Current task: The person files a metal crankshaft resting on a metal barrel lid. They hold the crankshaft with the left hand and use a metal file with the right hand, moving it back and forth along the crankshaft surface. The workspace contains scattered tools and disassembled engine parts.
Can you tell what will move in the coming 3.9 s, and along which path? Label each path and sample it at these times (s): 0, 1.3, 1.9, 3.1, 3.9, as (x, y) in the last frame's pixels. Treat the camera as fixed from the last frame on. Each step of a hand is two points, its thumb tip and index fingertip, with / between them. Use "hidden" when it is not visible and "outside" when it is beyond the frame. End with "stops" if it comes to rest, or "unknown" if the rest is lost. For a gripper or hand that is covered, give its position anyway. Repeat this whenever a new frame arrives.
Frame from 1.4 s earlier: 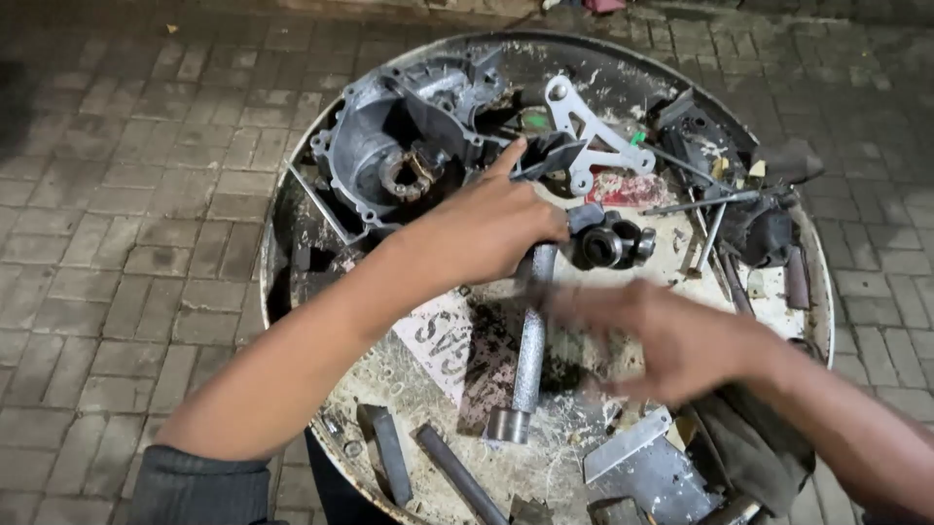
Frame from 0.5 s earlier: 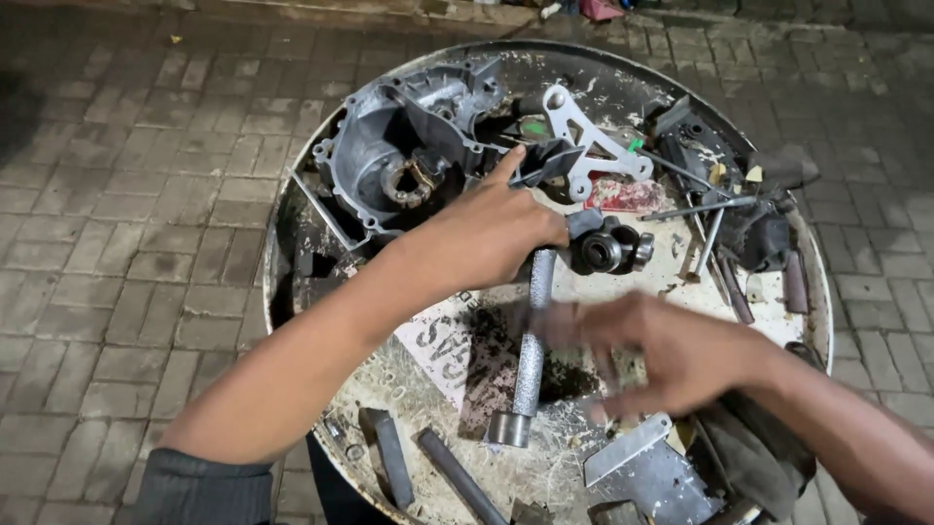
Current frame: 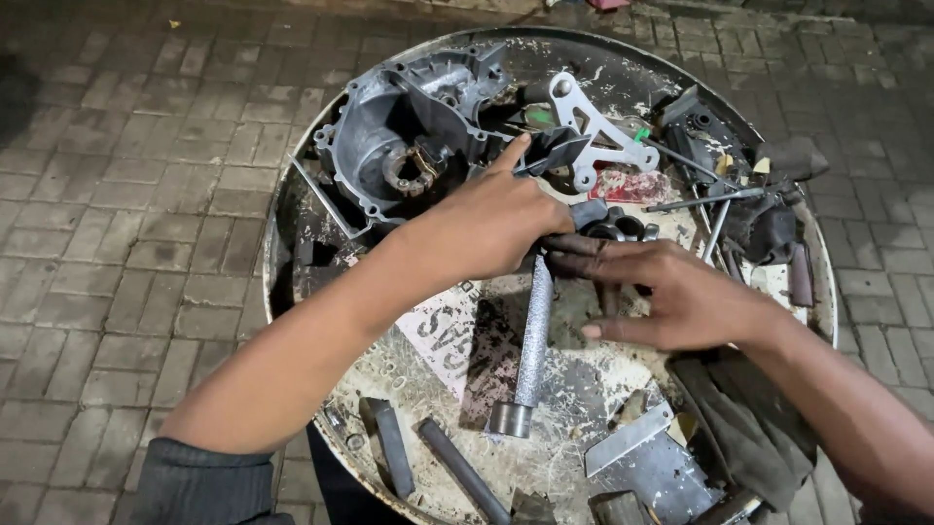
small dark piece of sandpaper: (556, 248) (551, 274) (558, 264) (549, 297) (553, 307)
left hand: (528, 236)/(563, 249) (537, 252)/(555, 255) (531, 243)/(547, 259) (515, 224)/(563, 237) (517, 223)/(565, 238)
right hand: (584, 342)/(553, 270) (582, 397)/(537, 292) (593, 391)/(542, 272) (641, 455)/(542, 330) (653, 456)/(547, 339)

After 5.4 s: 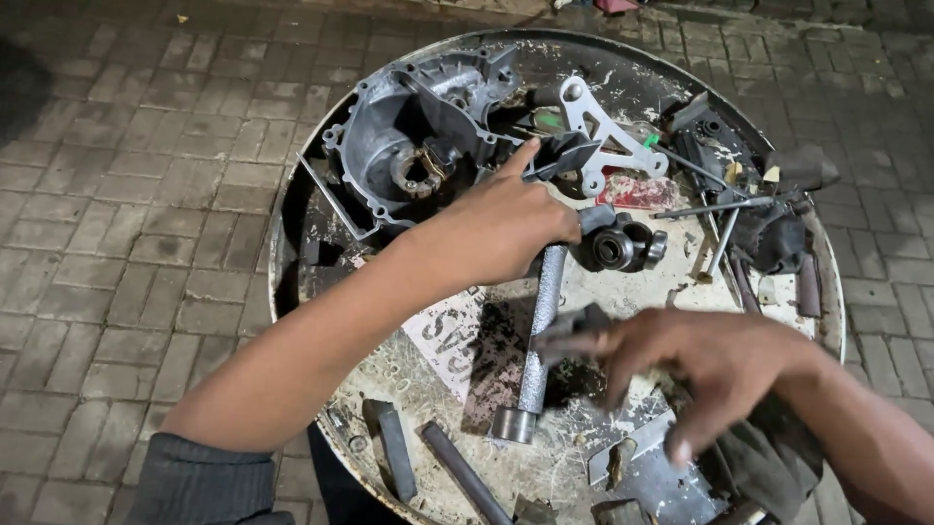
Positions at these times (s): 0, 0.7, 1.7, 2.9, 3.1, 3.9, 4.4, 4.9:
small dark piece of sandpaper: (569, 330) (558, 276) (555, 280) (558, 280) (544, 330) (549, 313) (555, 284) (534, 353)
right hand: (664, 463)/(617, 430) (579, 327)/(548, 322) (563, 323)/(556, 309) (586, 329)/(567, 305) (574, 376)/(552, 353) (568, 374)/(560, 341) (576, 354)/(564, 323) (571, 417)/(538, 369)

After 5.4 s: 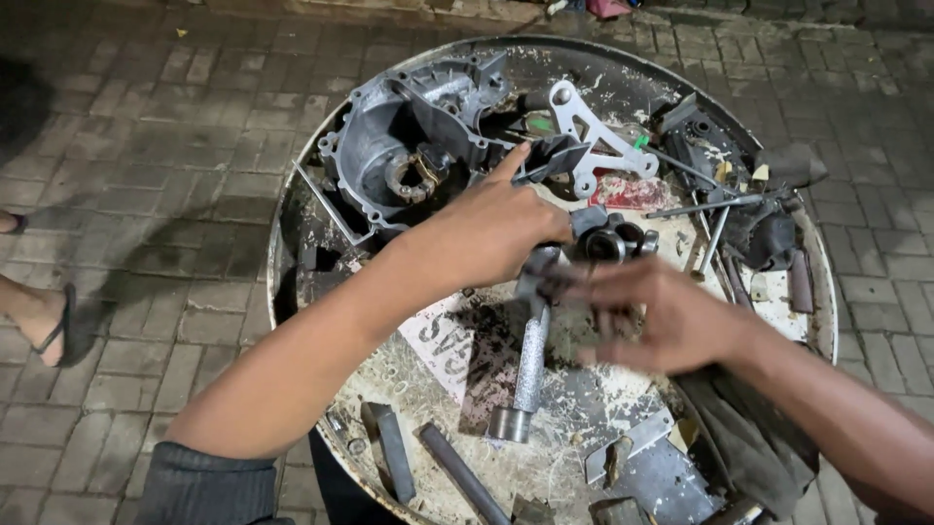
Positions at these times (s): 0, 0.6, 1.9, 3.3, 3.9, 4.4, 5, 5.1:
small dark piece of sandpaper: (537, 277) (542, 296) (536, 345) (562, 292) (555, 317) (551, 336) (545, 330) (546, 353)
left hand: (532, 250)/(556, 256) (516, 240)/(562, 251) (510, 230)/(568, 244) (515, 246)/(557, 254) stops
right hand: (573, 355)/(551, 323) (582, 363)/(544, 312) (575, 416)/(517, 365) (592, 313)/(557, 302) (554, 343)/(538, 324) (551, 349)/(546, 346) (546, 351)/(545, 350) (550, 370)/(543, 377)

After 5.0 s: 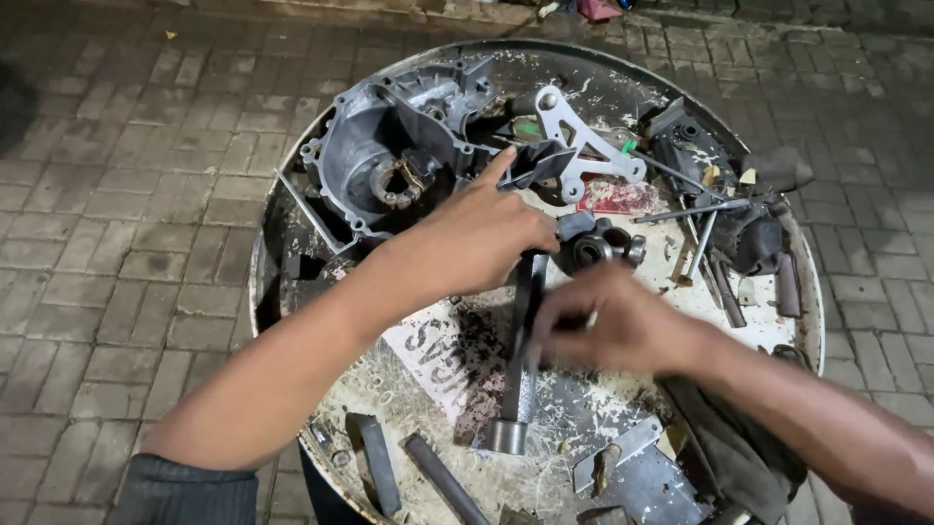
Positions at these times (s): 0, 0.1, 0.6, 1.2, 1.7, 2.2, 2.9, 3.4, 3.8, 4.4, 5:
small dark piece of sandpaper: (531, 338) (532, 361) (537, 327) (541, 315) (541, 339) (534, 383) (521, 361) (529, 358) (524, 365) (524, 367) (532, 334)
right hand: (532, 359)/(531, 358) (536, 378)/(530, 385) (544, 345)/(534, 350) (548, 338)/(538, 340) (547, 355)/(542, 355) (542, 390)/(534, 387) (541, 380)/(534, 379) (534, 379)/(528, 375) (537, 371)/(529, 373) (536, 380)/(526, 379) (545, 351)/(539, 349)

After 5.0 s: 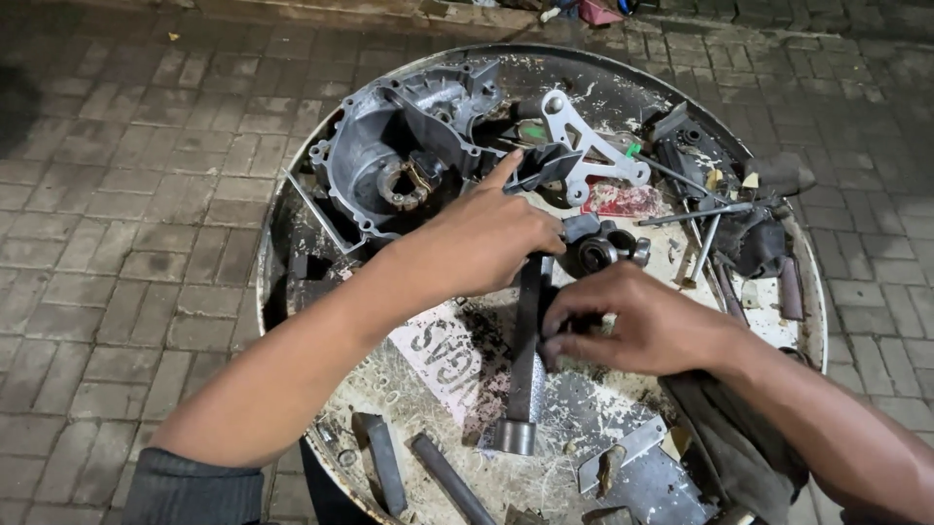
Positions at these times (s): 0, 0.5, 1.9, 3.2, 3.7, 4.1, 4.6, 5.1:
small dark piece of sandpaper: (541, 334) (539, 303) (536, 356) (535, 303) (539, 358) (541, 308) (538, 331) (551, 302)
left hand: (516, 251)/(551, 254) (518, 258)/(555, 258) (514, 255)/(552, 256) (524, 256)/(549, 256) (521, 257)/(554, 258) (521, 258)/(552, 254) (542, 273)/(564, 268) (513, 304)/(553, 270)
right hand: (554, 351)/(548, 349) (547, 320)/(554, 316) (547, 370)/(540, 381) (555, 326)/(568, 342) (544, 377)/(552, 392) (559, 329)/(565, 344) (561, 362)/(557, 365) (562, 328)/(562, 319)

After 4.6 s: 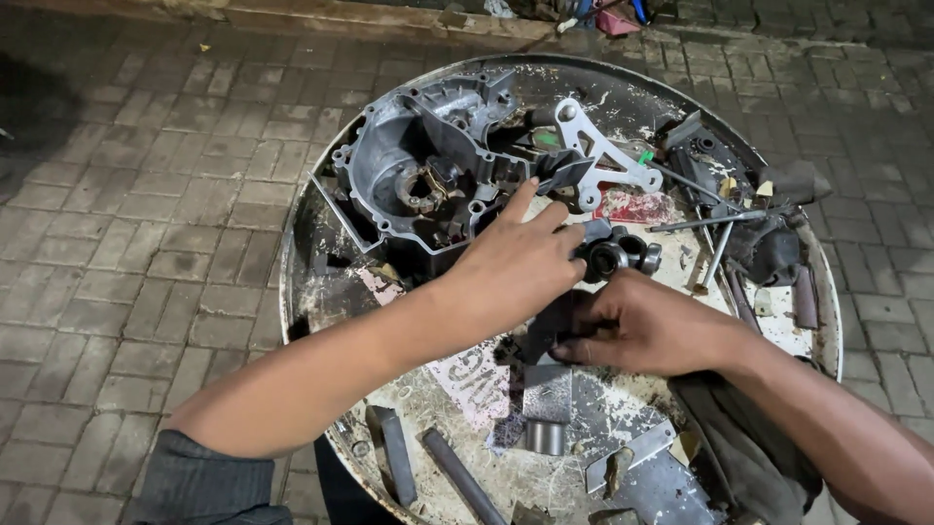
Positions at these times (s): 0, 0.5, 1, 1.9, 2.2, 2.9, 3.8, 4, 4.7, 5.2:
textured metal arm with cylindrical end: (547, 365) (554, 352) (547, 336) (577, 356) (587, 367) (600, 373) (595, 372) stops
small dark piece of sandpaper: (547, 332) (561, 304) (601, 249) (589, 314) (596, 342) (614, 348) (638, 416) (614, 395) (626, 406) (637, 432)
left hand: (552, 275)/(574, 270) (523, 306)/(562, 273) (513, 332)/(567, 291) (535, 332)/(557, 308) (546, 338)/(558, 317) (557, 358)/(563, 325) (559, 359)/(566, 330) (559, 362)/(558, 331) stops
right hand: (570, 363)/(566, 366) (571, 330)/(571, 321) (618, 254)/(617, 255) (612, 320)/(605, 321) (612, 369)/(596, 370) (620, 343)/(608, 341) (642, 420)/(632, 420) (621, 399)/(614, 393) (642, 407)/(631, 393) (635, 434)/(638, 429)

